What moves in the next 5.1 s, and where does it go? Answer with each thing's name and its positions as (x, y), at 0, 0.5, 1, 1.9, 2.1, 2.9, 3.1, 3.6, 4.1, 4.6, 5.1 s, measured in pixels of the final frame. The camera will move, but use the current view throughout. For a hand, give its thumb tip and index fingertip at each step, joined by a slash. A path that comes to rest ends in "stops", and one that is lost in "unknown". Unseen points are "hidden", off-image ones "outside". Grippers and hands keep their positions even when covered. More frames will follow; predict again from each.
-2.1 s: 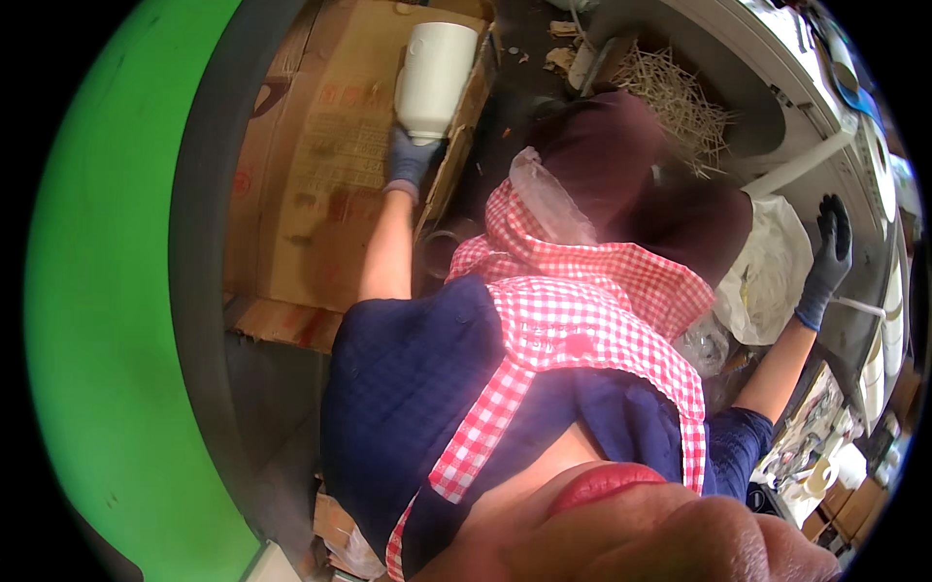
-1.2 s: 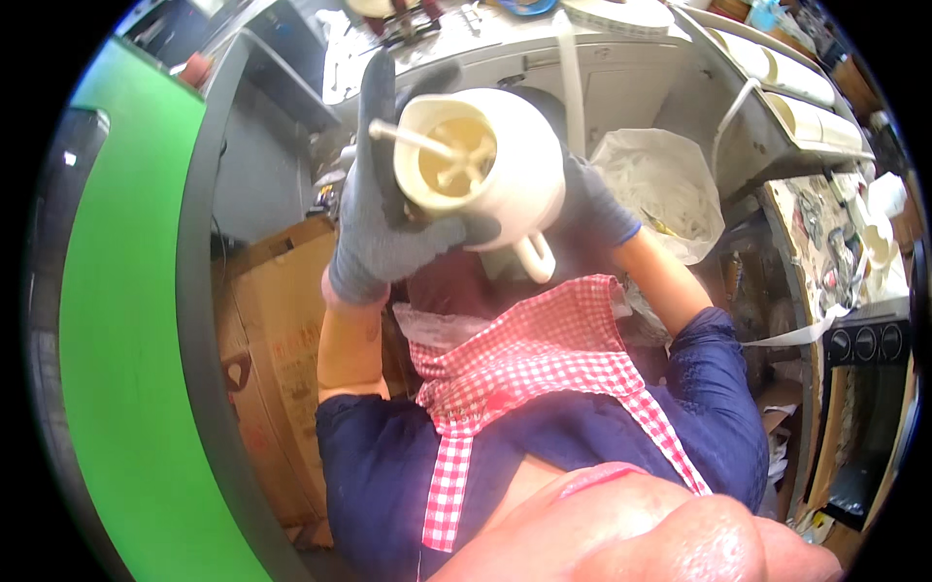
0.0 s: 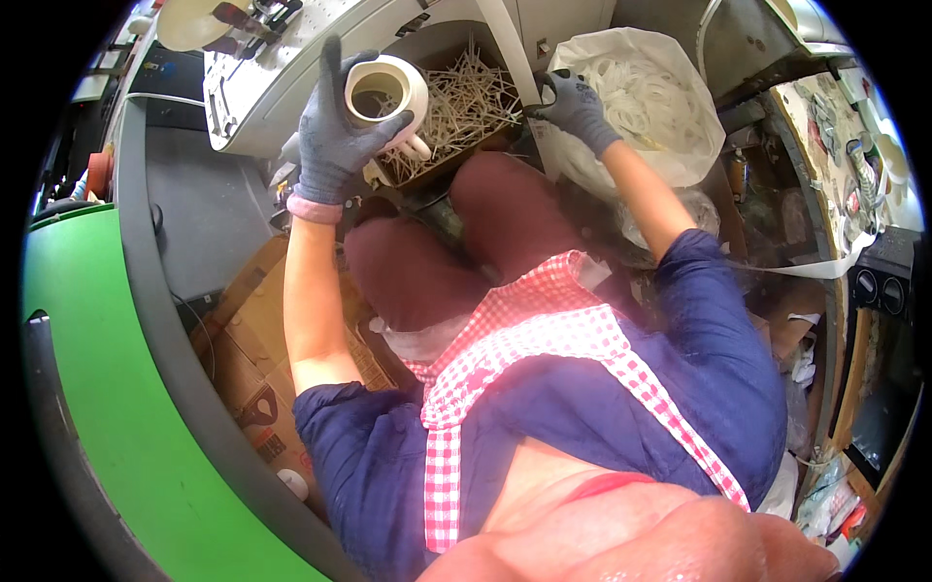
white plastic jug with handle: (390, 102) (426, 125) (429, 109) (476, 269) (476, 272) (472, 263) (474, 259) (488, 246) (422, 277) (330, 288) (337, 274)
small barcode sticker: hidden hidden (579, 130) (509, 304) (482, 305) (520, 262) (506, 314) (506, 307) (495, 321) (421, 283) hidden
left hand: (411, 110)/(338, 35) (497, 134)/(558, 58) (498, 123)/(580, 68) (456, 199)/(467, 169) (458, 192)/(483, 179) (424, 194)/(432, 175) (421, 172)/(443, 168) (437, 163)/(453, 151) (289, 321)/(284, 212) (296, 333)/(195, 312) (367, 260)/(203, 275)
right hand: (528, 109)/(539, 77) (568, 125)/(586, 67) (597, 121)/(595, 102) (510, 299)/(479, 242) (486, 311)/(453, 224) (522, 273)/(524, 255) (514, 318)/(513, 305) (506, 311)/(520, 291) (667, 86)/(663, 66) (698, 75)/(695, 69) (564, 313)/(556, 292)

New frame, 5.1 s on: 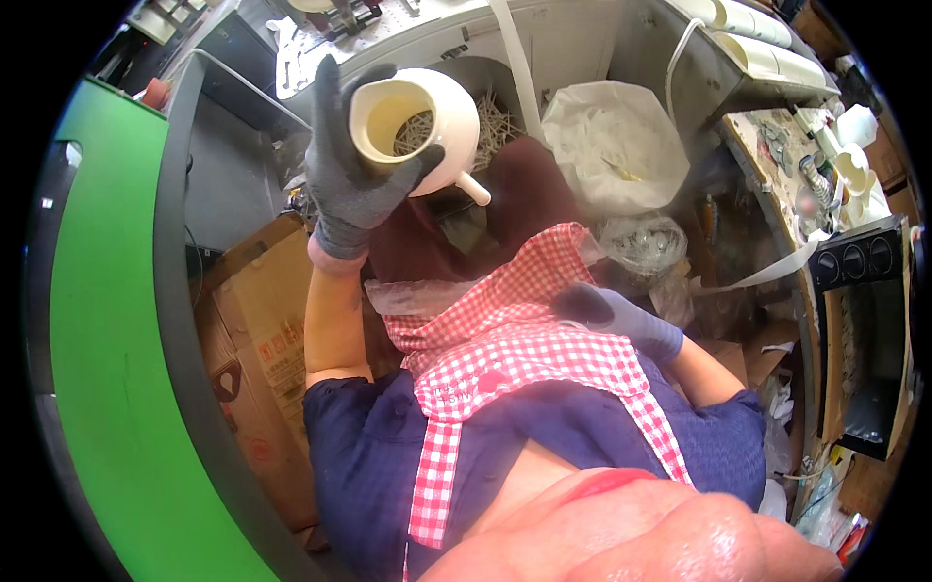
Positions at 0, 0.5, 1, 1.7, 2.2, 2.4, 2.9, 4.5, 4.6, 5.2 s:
white plastic jug with handle: (418, 131) (463, 144) (488, 158) (538, 114) (581, 159) (566, 160) (450, 103) (482, 133) (484, 134) (518, 136)
small barcode sticker: hidden hidden hidden hidden hidden (556, 220) (476, 182) hidden hidden hidden
translucent silicone ring: hidden (545, 264) (504, 150) hidden hidden hidden hidden hidden hidden hidden
left hand: (439, 142)/(323, 55) (490, 174)/(426, 56) (534, 173)/(499, 54) (546, 31)/outside (551, 168)/(566, 175) (476, 167)/(521, 155) (415, 162)/(400, 133) (516, 184)/(507, 158) (517, 183)/(508, 157) (521, 179)/(522, 159)
right hand: (567, 332)/(554, 316) (571, 279)/(550, 258) (529, 181)/(499, 160) (578, 156)/(598, 48) (685, 144)/(671, 123) (659, 196)/(657, 187) (650, 253)/(661, 246) (535, 164)/(531, 158) (534, 163)/(531, 158) (549, 171)/(540, 117)

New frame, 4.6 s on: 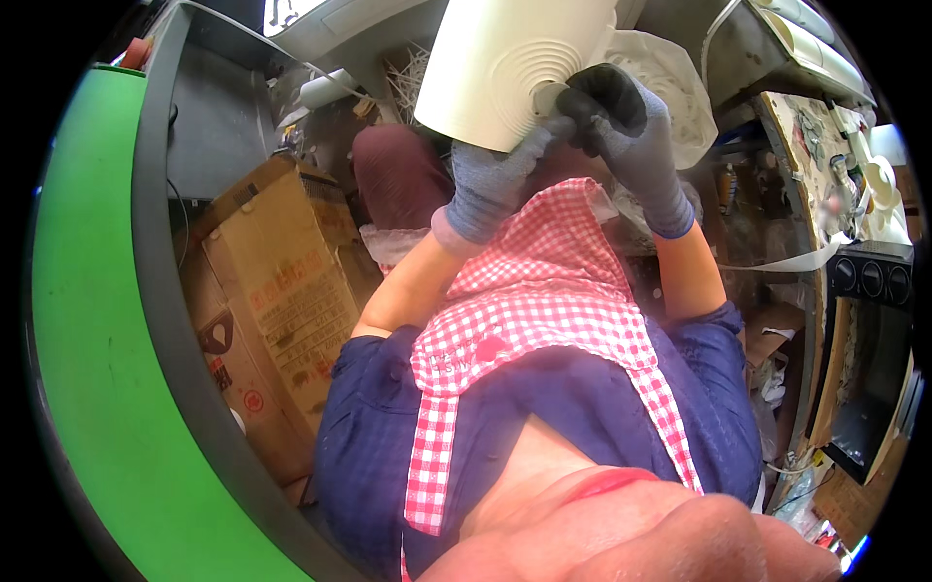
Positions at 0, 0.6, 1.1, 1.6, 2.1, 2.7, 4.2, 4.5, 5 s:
white plastic jug with handle: (510, 65) (554, 75) (563, 119) (563, 128) (557, 143) (575, 167) (453, 206) (462, 204) (473, 205)
small round gray badge: (549, 99) (562, 112) (559, 132) (556, 149) hidden hidden (445, 180) (464, 178) (480, 182)
left hand: (553, 127)/(542, 92) (559, 128)/(559, 98) (552, 162)/(554, 136) (552, 160)/(552, 127) (539, 173)/(542, 126) (546, 177)/(562, 143) (456, 173)/(437, 151) (471, 176)/(456, 154) (486, 178)/(479, 155)
right hand: (575, 107)/(570, 95) (592, 120)/(585, 55) (565, 164)/(549, 93) (579, 148)/(563, 68) (573, 149)/(550, 83) (578, 170)/(545, 110) (644, 75)/(630, 66) (540, 175)/(493, 135) (544, 165)/(499, 141)

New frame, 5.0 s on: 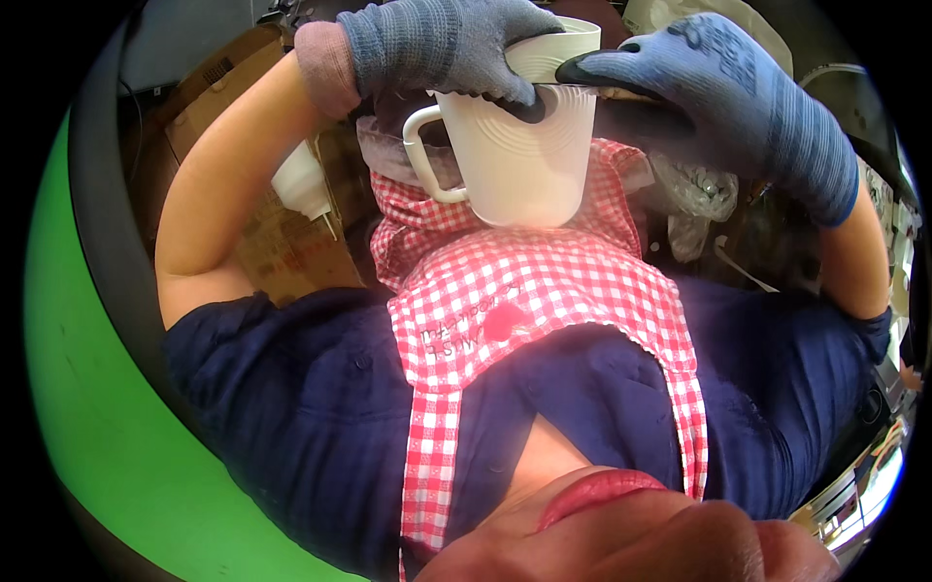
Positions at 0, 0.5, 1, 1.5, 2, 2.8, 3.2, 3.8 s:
white plastic jug with handle: (521, 128) (528, 128) (537, 119) (548, 126) hidden hidden hidden hidden
yellow-handled trimming knife: (604, 92) (594, 101) (602, 104) (741, 74) (737, 93) (730, 118) stops
left hand: (545, 107)/(548, 65) (545, 115)/(560, 65) (561, 108)/(584, 58) (547, 113)/(543, 82) unknown
right hand: (625, 118)/(576, 72) (631, 123)/(588, 86) (643, 114)/(593, 81) (745, 75)/(757, 56) (767, 25)/outside unknown

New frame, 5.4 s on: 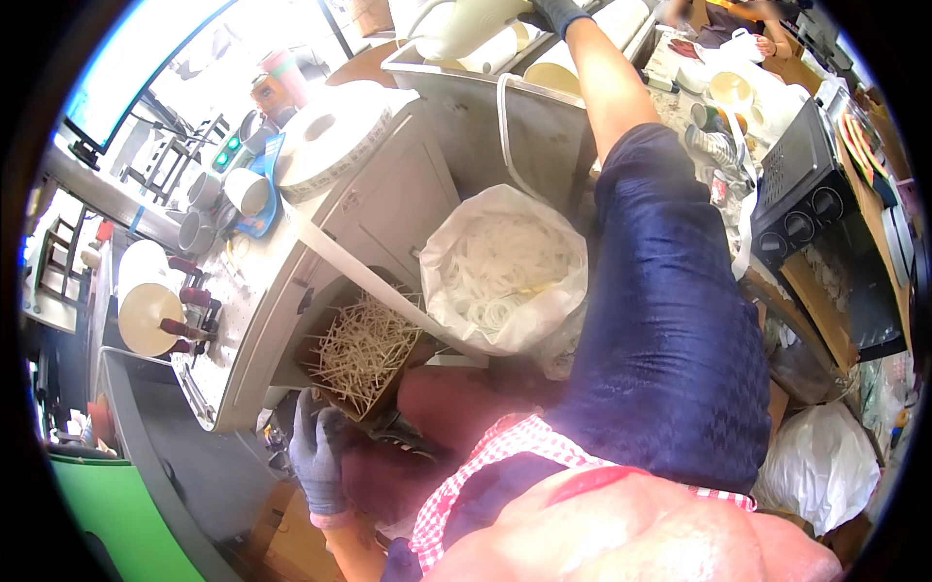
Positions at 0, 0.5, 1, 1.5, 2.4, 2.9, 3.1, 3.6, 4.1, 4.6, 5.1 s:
white plastic jug with handle: (469, 23) (473, 35) (473, 33) (477, 25) (497, 33) (473, 45) (463, 49) stops
white plastic jug with handle: (348, 549) (348, 549) (348, 549) (348, 549) (348, 549) (348, 549) (348, 549) (365, 548) (358, 560) (345, 558) (335, 482)
white plastic sprue stick: hidden hidden hidden hidden hidden hidden hidden hidden outside (347, 562) (206, 472)
left hand: (323, 414)/(307, 389) (330, 402)/(317, 379) (328, 412)/(317, 397) (325, 414)/(317, 400) (329, 418)/(316, 406) (324, 437)/(312, 421) (302, 517)/(283, 517) (373, 554)/(365, 559) (352, 549)/(346, 547) (300, 556)/(279, 543) (256, 487)/(221, 452)
right hand: (519, 14)/(536, 14) outside/(542, 1) (503, 9)/(509, 8) (505, 9)/(511, 8) (501, 29)/(507, 10) (450, 58)/(466, 53) (408, 79)/(413, 64) (438, 267)/(420, 244) (384, 352)/(362, 333) (349, 537)/(294, 532) (366, 505)/(323, 490)

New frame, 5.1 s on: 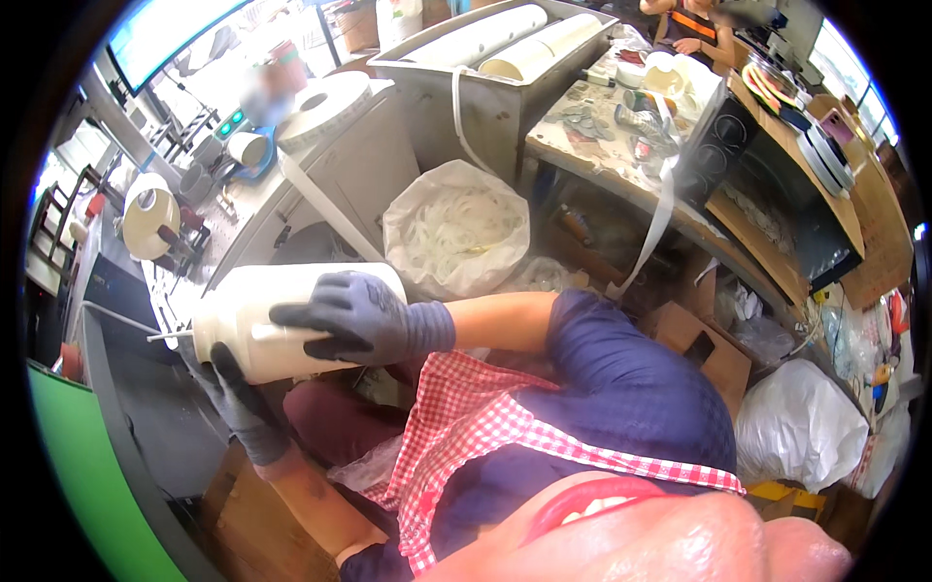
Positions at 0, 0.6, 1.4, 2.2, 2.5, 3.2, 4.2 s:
white plastic jug with handle: (291, 320) (237, 376) (265, 259) (253, 256) (294, 256) (323, 261) (327, 267)
white plastic sprue stick: (169, 336) (213, 350) (264, 263) hidden hidden hidden hidden
translucent silicone ring: hidden hidden hidden hidden (294, 238) (303, 268) hidden
left hand: (213, 348)/(187, 330) (259, 363)/(132, 318) (287, 265)/(207, 208) (261, 291)/(177, 272) (320, 285)/(222, 228) (353, 286)/(243, 210) (370, 294)/(259, 204)
right hand: (316, 352)/(279, 311) (318, 338)/(263, 322) (305, 242)/(280, 250) (418, 223)/(422, 222) (329, 251)/(307, 234) (335, 277)/(318, 281) (372, 266)/(327, 281)

